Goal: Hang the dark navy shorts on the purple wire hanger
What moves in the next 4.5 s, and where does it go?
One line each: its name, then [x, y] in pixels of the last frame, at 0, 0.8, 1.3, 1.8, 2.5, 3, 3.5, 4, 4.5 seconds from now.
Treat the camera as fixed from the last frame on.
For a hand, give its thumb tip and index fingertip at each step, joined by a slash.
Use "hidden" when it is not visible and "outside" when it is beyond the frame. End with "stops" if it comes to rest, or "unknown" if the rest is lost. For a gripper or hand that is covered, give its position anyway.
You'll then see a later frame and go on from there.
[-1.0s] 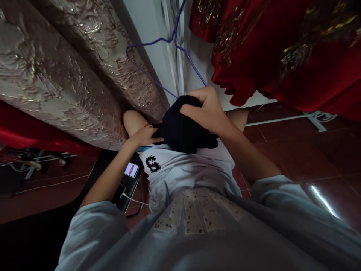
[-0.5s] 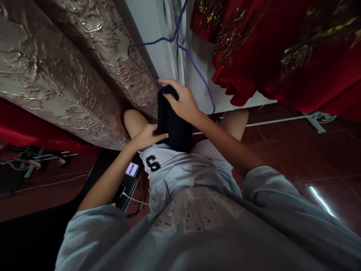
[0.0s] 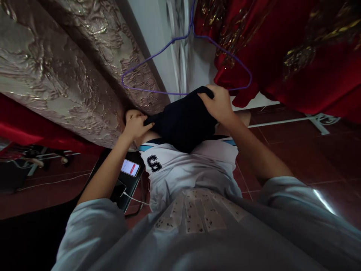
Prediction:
dark navy shorts: [183, 123] [186, 113] [194, 105] [194, 101] [181, 140] [170, 128] [192, 95] [189, 99] [189, 100]
purple wire hanger: [187, 53] [192, 43] [182, 50] [182, 47] [169, 91] [127, 102] [178, 42] [181, 51] [181, 51]
left hand: [152, 125]/[148, 124] [152, 76]/[162, 62] [147, 71]/[150, 65] [151, 63]/[145, 71] [171, 72]/[188, 95] [133, 109]/[135, 111] [163, 107]/[166, 96] [174, 112]/[169, 105] [170, 118]/[163, 114]
right hand: [200, 94]/[204, 100] [216, 89]/[215, 83] [248, 74]/[248, 77] unknown

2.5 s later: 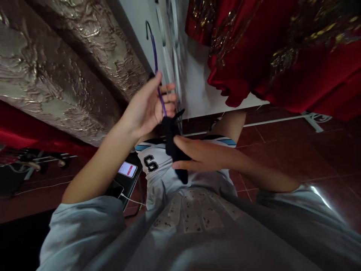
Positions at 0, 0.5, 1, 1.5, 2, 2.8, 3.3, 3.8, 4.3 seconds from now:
dark navy shorts: [174, 139] [164, 128] [185, 96] [182, 100] [183, 100] [176, 100] [178, 108] [196, 96] [183, 135]
purple wire hanger: [160, 92] [121, 103] [168, 45] [171, 54] stops
left hand: [162, 74]/[180, 96] [126, 110]/[128, 112] [157, 107]/[159, 97] [167, 112]/[162, 105] [164, 118]/[157, 114] [177, 128]/[175, 132] [178, 76]/[177, 76] unknown

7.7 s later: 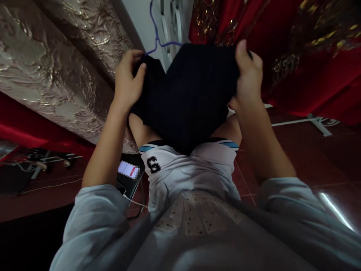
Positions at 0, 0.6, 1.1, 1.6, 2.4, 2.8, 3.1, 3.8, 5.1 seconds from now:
dark navy shorts: [189, 96] [188, 98] [176, 113] [170, 150] [190, 111] [190, 113] [188, 114] [189, 120] [182, 118]
purple wire hanger: [160, 51] [160, 55] [138, 85] [163, 110] [197, 62] [196, 70] [184, 69] [182, 84] [180, 90]
left hand: [145, 62]/[141, 55] [145, 71]/[137, 61] [141, 84]/[142, 86] [192, 94]/[204, 70] [140, 85]/[137, 86] [142, 86]/[139, 86] [134, 97]/[134, 98] [133, 114]/[136, 113] [148, 133]/[149, 128]
right hand: [242, 33]/[232, 60] [240, 48]/[232, 67] [202, 82]/[190, 95] [180, 100]/[178, 90] [248, 73]/[255, 86] [243, 79]/[248, 91] [237, 80]/[243, 90] [244, 98]/[242, 104] [183, 137]/[189, 142]

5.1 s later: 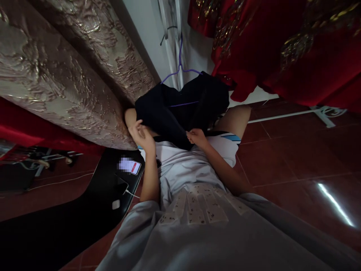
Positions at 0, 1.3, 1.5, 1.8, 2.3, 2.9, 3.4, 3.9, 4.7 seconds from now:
dark navy shorts: [182, 111] [185, 116] [184, 114] [175, 105] [186, 132] [185, 122] [181, 129] [177, 122] [180, 120]
purple wire hanger: [181, 77] [181, 77] [181, 77] [181, 77] [181, 77] [181, 77] [181, 77] [181, 77] [193, 81]
left hand: [146, 128]/[147, 123] [178, 100]/[177, 94] [179, 89]/[178, 93] [123, 97]/[132, 98] [186, 109]/[186, 114] [184, 118]/[180, 106] [156, 131]/[151, 127] unknown
right hand: [183, 131]/[189, 136] [188, 81]/[190, 93] [187, 94]/[190, 102] [180, 119]/[183, 124] [186, 128]/[187, 120] [181, 100]/[179, 109] [189, 114]/[186, 100] [191, 98]/[195, 105] [211, 102]/[218, 108]

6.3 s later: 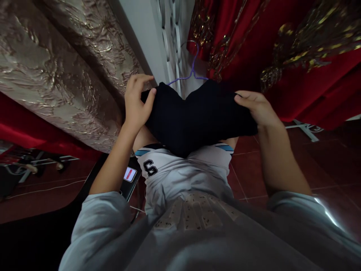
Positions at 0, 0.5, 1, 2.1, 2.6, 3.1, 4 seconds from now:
dark navy shorts: [192, 119] [185, 128] [160, 141] [177, 114] [180, 112] [183, 116] [178, 107]
purple wire hanger: [192, 80] [161, 89] [132, 121] [173, 68] stops
left hand: [155, 90]/[155, 81] [174, 103]/[177, 104] [121, 138]/[132, 132] unknown
right hand: [230, 100]/[228, 103] [187, 145]/[188, 135] [197, 124]/[194, 114] [236, 81]/[230, 85] [229, 85]/[237, 71] [197, 114]/[204, 121] [178, 132]/[179, 137]

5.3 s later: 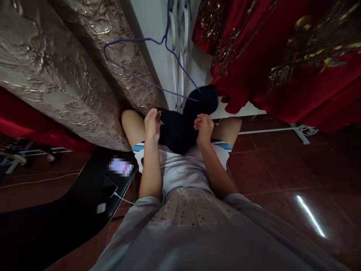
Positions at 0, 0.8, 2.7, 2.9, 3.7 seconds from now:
dark navy shorts: [182, 126] [177, 119] [186, 103] [188, 100] [159, 140]
purple wire hanger: [158, 60] [158, 60] [172, 54] [177, 52] [139, 92]
left hand: [159, 108]/[160, 113] [159, 133]/[157, 134] [148, 68]/[149, 61] [149, 55]/[142, 61] [156, 78]/[147, 98]
right hand: [197, 113]/[195, 117] [175, 86]/[177, 90] unknown

